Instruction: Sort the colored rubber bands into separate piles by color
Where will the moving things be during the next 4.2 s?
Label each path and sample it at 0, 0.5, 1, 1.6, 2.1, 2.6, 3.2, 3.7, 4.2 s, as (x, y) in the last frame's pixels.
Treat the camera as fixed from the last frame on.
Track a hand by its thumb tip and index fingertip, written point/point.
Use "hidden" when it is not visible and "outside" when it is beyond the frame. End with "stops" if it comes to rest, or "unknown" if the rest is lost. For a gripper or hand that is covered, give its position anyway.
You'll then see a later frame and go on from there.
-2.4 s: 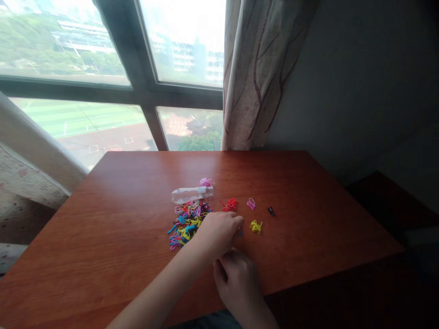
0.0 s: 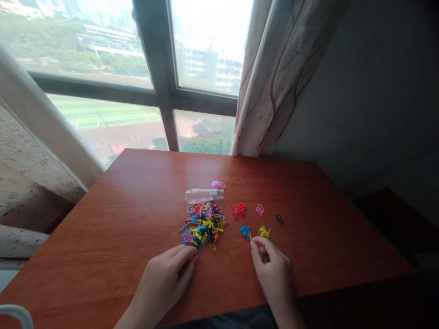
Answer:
yellow rubber band: (250, 238) (268, 222) (268, 223) (269, 226) stops
right hand: (254, 245)/(252, 245) (273, 234)/(271, 234) (275, 229)/(269, 223) (265, 236)/(257, 232) (229, 250)/(220, 244) (224, 245)/(217, 235) (223, 246)/(217, 244) (224, 248)/(218, 245) (213, 256)/(210, 261)

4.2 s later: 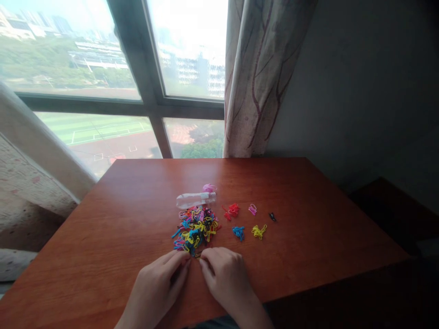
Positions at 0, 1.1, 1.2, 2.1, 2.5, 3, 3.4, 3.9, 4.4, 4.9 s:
yellow rubber band: (198, 257) (197, 258) (199, 258) (257, 231) hidden hidden hidden hidden hidden hidden
red rubber band: hidden hidden hidden (208, 249) (208, 249) (208, 249) (208, 249) (209, 248) (223, 217) hidden
left hand: (185, 264)/(190, 261) (190, 261)/(196, 260) (189, 261)/(195, 259) (190, 261)/(194, 261) (190, 261)/(195, 260) (192, 262)/(199, 262) (194, 257)/(199, 251) (202, 253)/(205, 255) (217, 223)/(216, 227) (226, 206)/(226, 211)
right hand: (207, 261)/(203, 266) (211, 261)/(206, 267) (215, 258)/(210, 263) (265, 234)/(263, 234) (221, 256)/(215, 256) (213, 263)/(205, 264) (219, 257)/(212, 259) (219, 257)/(213, 261) stops

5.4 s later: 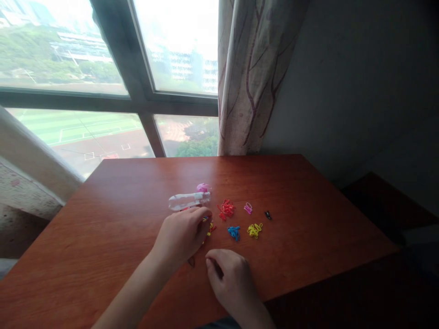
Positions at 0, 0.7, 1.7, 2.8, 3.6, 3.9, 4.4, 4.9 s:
black rubber band: (191, 262) (189, 259) (269, 218) hidden hidden hidden hidden hidden
blue rubber band: hidden hidden hidden (183, 252) (185, 251) (187, 251) (205, 248) (234, 229)
left hand: (207, 219)/(207, 222) (174, 269)/(181, 265) (176, 268)/(183, 265) (177, 267)/(183, 265) (182, 257)/(181, 262) (179, 259)/(180, 261) (198, 254)/(199, 256) (227, 235)/(226, 240)
right hand: (213, 260)/(207, 266) (199, 266)/(195, 270) (274, 220)/(273, 223) (217, 254)/(211, 258) (217, 256)/(211, 261) (217, 256)/(211, 261) (217, 258)/(212, 265) (219, 264)/(213, 269)

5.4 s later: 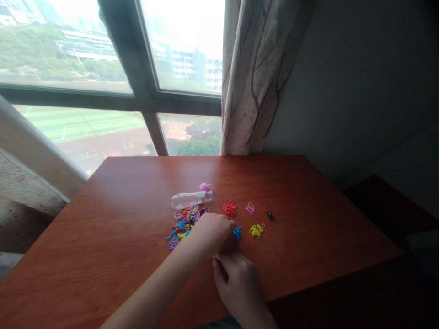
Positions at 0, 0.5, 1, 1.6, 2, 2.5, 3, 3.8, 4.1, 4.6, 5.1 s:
yellow rubber band: hidden hidden hidden (204, 243) (201, 248) (203, 251) (211, 258) (201, 262) (200, 263) (241, 241) (261, 234)
yellow rubber band: hidden hidden hidden hidden hidden hidden (212, 262) (198, 259) stops
left hand: (223, 232)/(226, 235) (190, 247)/(188, 251) (180, 263)/(181, 265) (180, 263)/(180, 268) (180, 263)/(181, 267) (180, 263)/(181, 266) (180, 263)/(181, 266) (190, 269)/(196, 267) (189, 271)/(196, 269) (187, 265)/(191, 263) (187, 266)/(192, 264)
right hand: (221, 263)/(213, 265) (219, 260)/(212, 257) (210, 248)/(206, 233) (212, 248)/(207, 248) (210, 250)/(204, 253) (212, 255)/(206, 262) (222, 265)/(217, 270) (212, 265)/(208, 273) (210, 268)/(207, 277) (244, 247)/(242, 249) (263, 235)/(263, 237)

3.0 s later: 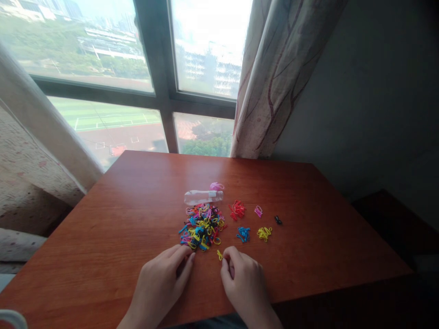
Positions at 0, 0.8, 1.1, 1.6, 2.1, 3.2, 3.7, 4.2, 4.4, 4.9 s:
yellow rubber band: (219, 254) (210, 256) (210, 257) (249, 241) (268, 236) hidden hidden hidden hidden hidden
yellow rubber band: (220, 258) (208, 254) (208, 256) (206, 253) (206, 253) (273, 239) hidden hidden hidden hidden
left hand: (191, 256)/(192, 258) (201, 262)/(206, 261) (200, 263)/(206, 263) (198, 258)/(202, 257) (198, 259)/(202, 258) (268, 234)/(266, 234) (238, 228)/(240, 231) (196, 260)/(203, 257) (195, 259)/(200, 257) (197, 251)/(200, 243)
right hand: (230, 262)/(226, 266) (221, 261)/(217, 268) (219, 263)/(216, 271) (253, 247)/(250, 249) (271, 237)/(270, 239) (243, 263)/(239, 271) (242, 261)/(235, 266) (235, 255)/(229, 258) (230, 252)/(224, 255) (227, 252)/(220, 255)

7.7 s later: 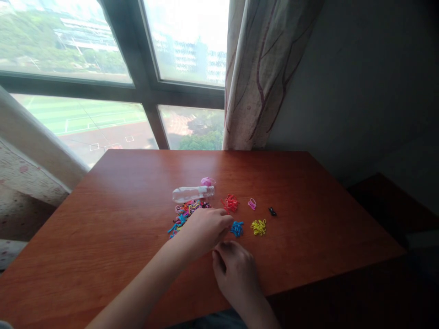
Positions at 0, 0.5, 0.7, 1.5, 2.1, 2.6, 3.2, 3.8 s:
yellow rubber band: (209, 238) (209, 238) (209, 238) (249, 231) (254, 228) hidden hidden hidden
yellow rubber band: hidden (197, 244) (197, 244) (197, 244) (197, 244) (197, 244) (197, 244) (238, 233)
left hand: (225, 226)/(225, 231) (178, 258)/(184, 258) (180, 262)/(187, 263) (182, 261)/(188, 262) stops
right hand: (220, 253)/(214, 257) (218, 249)/(213, 248) (217, 244)/(214, 242) (252, 234)/(251, 238) (253, 235)/(252, 237) (218, 247)/(213, 251) (205, 249)/(201, 251) (242, 241)/(241, 242)

